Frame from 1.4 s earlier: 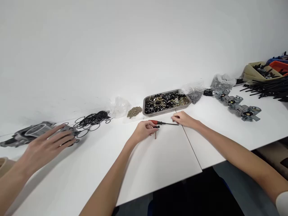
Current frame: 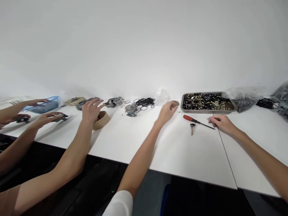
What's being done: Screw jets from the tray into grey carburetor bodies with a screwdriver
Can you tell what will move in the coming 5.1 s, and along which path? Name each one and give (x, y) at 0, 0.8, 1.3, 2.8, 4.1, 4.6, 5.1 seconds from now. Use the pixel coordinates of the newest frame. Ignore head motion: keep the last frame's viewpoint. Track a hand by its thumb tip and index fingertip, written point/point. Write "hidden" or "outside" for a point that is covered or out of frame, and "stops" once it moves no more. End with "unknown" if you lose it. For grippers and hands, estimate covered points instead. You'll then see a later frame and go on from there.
grey carburetor body: (131, 110) (147, 115) (221, 146) (205, 149) (203, 149) stops
brass shaft with black lever: (193, 127) (193, 127) (193, 127) (188, 142) (195, 148) stops
left hand: (177, 106)/(177, 106) (150, 115)/(146, 110) (221, 154)/(219, 133) (190, 140)/(185, 142) (193, 147)/(191, 144) (193, 147)/(192, 145) (192, 142)/(192, 141)
right hand: (208, 117)/(210, 124) (208, 118)/(210, 125) (209, 118)/(211, 125) (195, 133)/(194, 138) stops

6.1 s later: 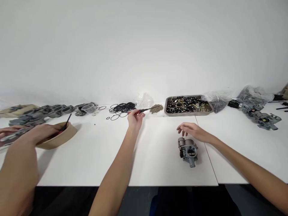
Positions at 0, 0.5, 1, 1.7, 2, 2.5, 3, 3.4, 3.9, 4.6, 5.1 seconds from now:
red-handled screwdriver: (142, 110) (134, 116) (136, 116) stops
small round brass plate: hidden hidden hidden (196, 104) (196, 103) (194, 103) (192, 129) (191, 138) (192, 146) (191, 150) (191, 151)
left hand: (140, 109)/(136, 112) (130, 115)/(126, 118) (132, 114)/(128, 117) (133, 114)/(129, 116) (132, 114)/(129, 117) (132, 115)/(128, 116) (132, 115)/(129, 116) (132, 115)/(128, 117) (131, 115)/(127, 117) (131, 113)/(128, 117) (133, 113)/(130, 115)
right hand: (180, 127)/(178, 131) (199, 102)/(197, 101) (198, 104)/(198, 104) (195, 103)/(196, 103) (196, 102)/(196, 102) (192, 101)/(191, 100) (193, 131)/(189, 128) (192, 142)/(188, 135) (191, 144)/(188, 144) (190, 151)/(187, 150) (186, 139)/(183, 138)

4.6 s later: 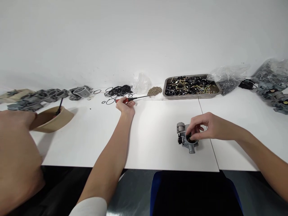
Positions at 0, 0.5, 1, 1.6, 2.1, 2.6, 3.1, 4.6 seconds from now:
red-handled screwdriver: (131, 99) (132, 98) (137, 93) (168, 104) (167, 103) stops
left hand: (126, 96)/(123, 100) (128, 95)/(124, 98) (134, 91)/(130, 95) (163, 98)/(159, 103) (163, 99)/(159, 103) (162, 98)/(159, 102) stops
right hand: (190, 139)/(187, 138) (185, 125)/(182, 124) (187, 113)/(186, 112) (188, 116)/(187, 112) (189, 113)/(190, 113) (190, 113)/(190, 113) (189, 114)/(189, 113) (190, 110)/(190, 109)

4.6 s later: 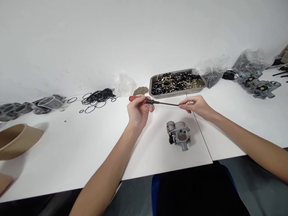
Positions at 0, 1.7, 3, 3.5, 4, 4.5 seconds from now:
red-handled screwdriver: (152, 101) (154, 89) hidden (171, 107) (172, 108) (177, 106)
left hand: (146, 96)/(143, 103) (146, 39)/(162, 84) unknown
right hand: (179, 106)/(179, 106) (180, 149)/(166, 138) (183, 144)/(165, 131) (180, 134)/(167, 128) stops

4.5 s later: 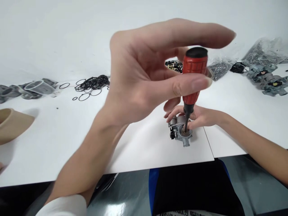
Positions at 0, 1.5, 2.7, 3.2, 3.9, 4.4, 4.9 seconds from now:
red-handled screwdriver: (191, 96) (198, 99) (193, 96) (195, 100) hidden hidden hidden
grey carburetor body: (181, 130) (177, 133) (177, 133) (177, 133) (184, 135) (263, 112) outside

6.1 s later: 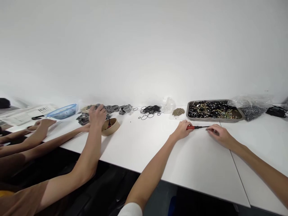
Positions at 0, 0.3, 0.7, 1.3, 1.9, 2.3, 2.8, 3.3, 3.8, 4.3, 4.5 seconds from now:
grey carburetor body: hidden (142, 119) (142, 119) (142, 119) (142, 117) (158, 113) (222, 147) (214, 148) stops
brass shaft with black lever: hidden hidden hidden hidden hidden hidden hidden hidden (197, 107) (187, 116) (187, 117)
left hand: (192, 128)/(192, 127) (190, 127)/(191, 125) (189, 128)/(191, 127) (185, 121)/(187, 122) (147, 118)/(145, 116) (157, 114)/(153, 111) (214, 152)/(211, 139) (201, 124)/(203, 127) (194, 119)/(192, 117) (187, 115)/(185, 115) (188, 116)/(186, 114)
right hand: (209, 129)/(206, 130) (211, 128)/(209, 128) (212, 129)/(209, 128) (213, 130)/(209, 128) (212, 129)/(207, 127) (210, 129)/(207, 127) (215, 122)/(212, 121) (211, 111)/(208, 109) (196, 111)/(194, 107) (190, 117)/(187, 112) (211, 107)/(210, 106)

